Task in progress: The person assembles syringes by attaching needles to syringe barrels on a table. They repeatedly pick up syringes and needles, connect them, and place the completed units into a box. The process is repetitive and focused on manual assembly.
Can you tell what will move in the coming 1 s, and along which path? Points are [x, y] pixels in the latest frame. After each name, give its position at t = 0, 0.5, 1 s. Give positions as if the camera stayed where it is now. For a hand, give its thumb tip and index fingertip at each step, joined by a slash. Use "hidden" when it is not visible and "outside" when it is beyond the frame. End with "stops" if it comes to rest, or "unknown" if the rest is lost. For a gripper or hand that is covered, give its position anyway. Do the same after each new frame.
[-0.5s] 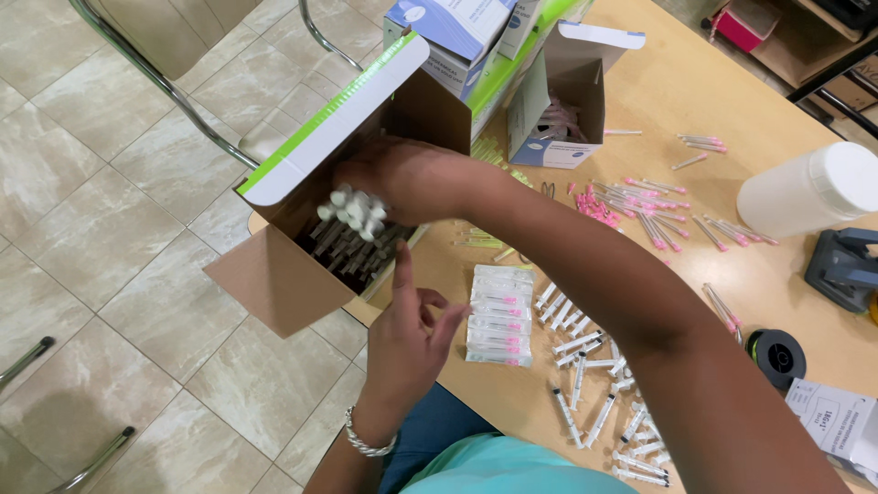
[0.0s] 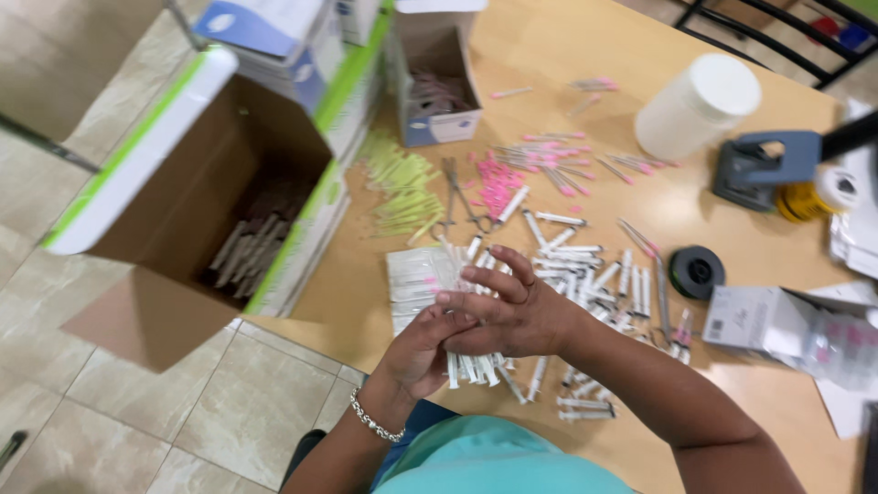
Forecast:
bunch of capped syringes: [469, 327] [543, 294] [565, 304]
left hand: [477, 307]/[482, 313] [573, 308]/[567, 307] [599, 316]/[593, 317]
right hand: [454, 312]/[441, 340] [584, 291]/[575, 269] [597, 296]/[587, 296]

